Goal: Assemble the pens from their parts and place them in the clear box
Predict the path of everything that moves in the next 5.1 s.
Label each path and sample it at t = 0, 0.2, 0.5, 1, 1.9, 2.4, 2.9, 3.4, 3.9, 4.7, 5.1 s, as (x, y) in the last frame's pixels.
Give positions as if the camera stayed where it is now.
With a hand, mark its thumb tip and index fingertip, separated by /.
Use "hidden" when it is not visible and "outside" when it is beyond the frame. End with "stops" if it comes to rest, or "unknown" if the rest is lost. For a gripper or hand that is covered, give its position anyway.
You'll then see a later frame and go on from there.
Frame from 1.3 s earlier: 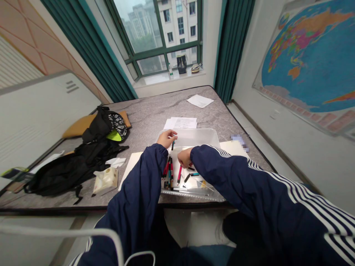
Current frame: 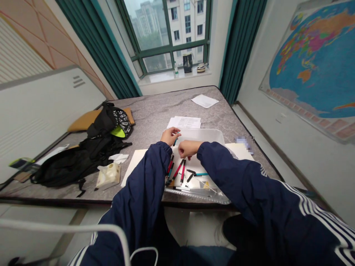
right hand: (183, 158)/(182, 159) (187, 143)/(184, 143) (191, 149)/(189, 146) (187, 151)/(186, 149) (179, 130)/(180, 130) (181, 130)/(181, 130) (181, 131)/(181, 131) (182, 131)/(181, 132) (182, 131)/(181, 131) (182, 126)/(182, 131) (178, 131)/(182, 137)

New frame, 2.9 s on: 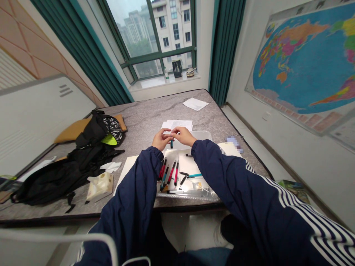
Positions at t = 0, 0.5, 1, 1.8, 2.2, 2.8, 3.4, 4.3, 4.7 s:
teal pen barrel: (171, 143) (171, 143) (171, 143) (171, 144) (171, 145) (171, 144) (168, 141) (166, 140) (165, 139)
left hand: (174, 138)/(171, 131) (173, 138)/(171, 132) (173, 138)/(170, 132) (175, 141)/(173, 134) (175, 141)/(173, 133) (175, 140)/(172, 132) (172, 135)/(169, 134) (171, 133)/(166, 131) (167, 132)/(164, 129)
right hand: (171, 135)/(171, 135) (172, 135)/(171, 136) (172, 135)/(172, 135) (171, 130)/(172, 135) (167, 135)/(172, 141) (169, 135)/(172, 138) (171, 133)/(175, 138) (180, 153)/(178, 151) (174, 145)/(172, 145)

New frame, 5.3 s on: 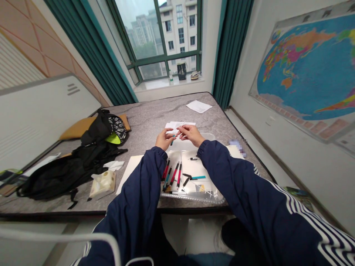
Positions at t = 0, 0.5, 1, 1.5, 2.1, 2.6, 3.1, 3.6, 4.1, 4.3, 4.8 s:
red pen with black grip: (179, 175) (179, 175) (179, 175) (179, 175) (179, 175) (172, 178) (176, 174) stops
left hand: (176, 139)/(173, 130) (177, 139)/(174, 131) (174, 134)/(171, 131) (175, 134)/(172, 132) (174, 135)/(168, 133) (174, 135)/(168, 133) (174, 136)/(172, 131) (178, 139)/(178, 138) (179, 139)/(178, 139) (179, 139)/(178, 138) (174, 134)/(172, 134)
right hand: (178, 128)/(178, 131) (174, 136)/(175, 135) (179, 157)/(179, 156) (191, 161)/(190, 159) (181, 178)/(178, 177) (179, 176)/(176, 176) (176, 135)/(174, 133) (180, 127)/(179, 126) (180, 129)/(179, 128) (177, 132)/(177, 133) (175, 141)/(178, 144)

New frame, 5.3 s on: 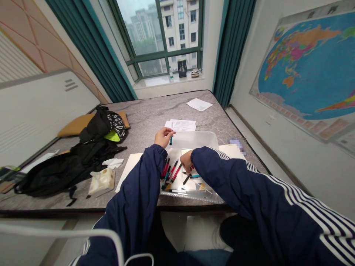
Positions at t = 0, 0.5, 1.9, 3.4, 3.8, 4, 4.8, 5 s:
black pen grip section: (186, 173) (176, 152) (182, 125) (178, 135) (180, 132) stops
left hand: (175, 133)/(172, 132) (175, 133)/(172, 132) (176, 133)/(173, 133) (179, 139)/(175, 132) stops
right hand: (187, 176)/(187, 170) (176, 158)/(177, 156) (184, 119)/(183, 123) (175, 132)/(181, 134) (175, 134)/(178, 134) (175, 134)/(176, 132) (175, 131)/(178, 130) (178, 128)/(180, 127)

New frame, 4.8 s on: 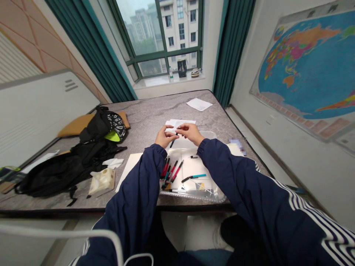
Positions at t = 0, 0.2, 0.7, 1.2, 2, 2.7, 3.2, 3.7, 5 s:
teal pen barrel: (174, 140) (176, 136) (179, 136) (180, 136) (166, 129) (167, 130) (166, 131) (165, 130) (170, 129)
black pen grip section: (178, 131) (180, 129) (180, 129) (180, 129) (163, 123) (166, 124) (167, 126) (166, 125) (172, 126)
left hand: (179, 137)/(174, 128) (180, 136)/(178, 132) (181, 140)/(180, 140) (181, 141)/(181, 141) (169, 133)/(168, 128) (170, 135)/(171, 131) (169, 134)/(171, 134) (167, 132)/(170, 131) (168, 128)/(172, 138)
right hand: (175, 131)/(178, 130) (178, 127)/(180, 127) (178, 126)/(178, 127) (177, 128)/(178, 129) (174, 157)/(168, 156) unknown

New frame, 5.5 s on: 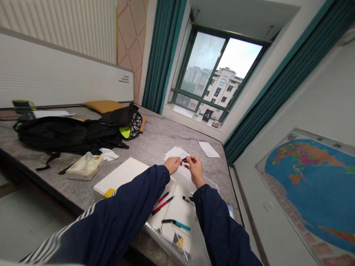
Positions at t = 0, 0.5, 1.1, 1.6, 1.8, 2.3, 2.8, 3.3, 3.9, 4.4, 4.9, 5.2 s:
black pen grip section: (184, 160) (185, 162) (185, 161) (185, 160) (185, 159) (186, 160) (185, 161) (185, 160) (185, 160) (185, 162) (184, 153) (184, 155)
left hand: (182, 159)/(182, 166) (183, 163)/(183, 166) (184, 161)/(183, 166) (184, 161)/(183, 165) (184, 162)/(182, 163) (185, 163)/(184, 167) (187, 166)/(185, 167) (186, 165)/(185, 167) (186, 166)/(185, 167) (186, 167)/(185, 168) (183, 160)/(183, 162) (183, 162)/(183, 164)
right hand: (187, 156)/(188, 158) (188, 157)/(189, 165) (189, 156)/(189, 168) (187, 157)/(187, 160) (187, 156)/(186, 162) (189, 156)/(190, 159) (188, 156)/(187, 157) (188, 156)/(190, 159) (188, 155)/(188, 157) (188, 156)/(187, 158) (175, 169)/(176, 177) (166, 214)/(165, 208)

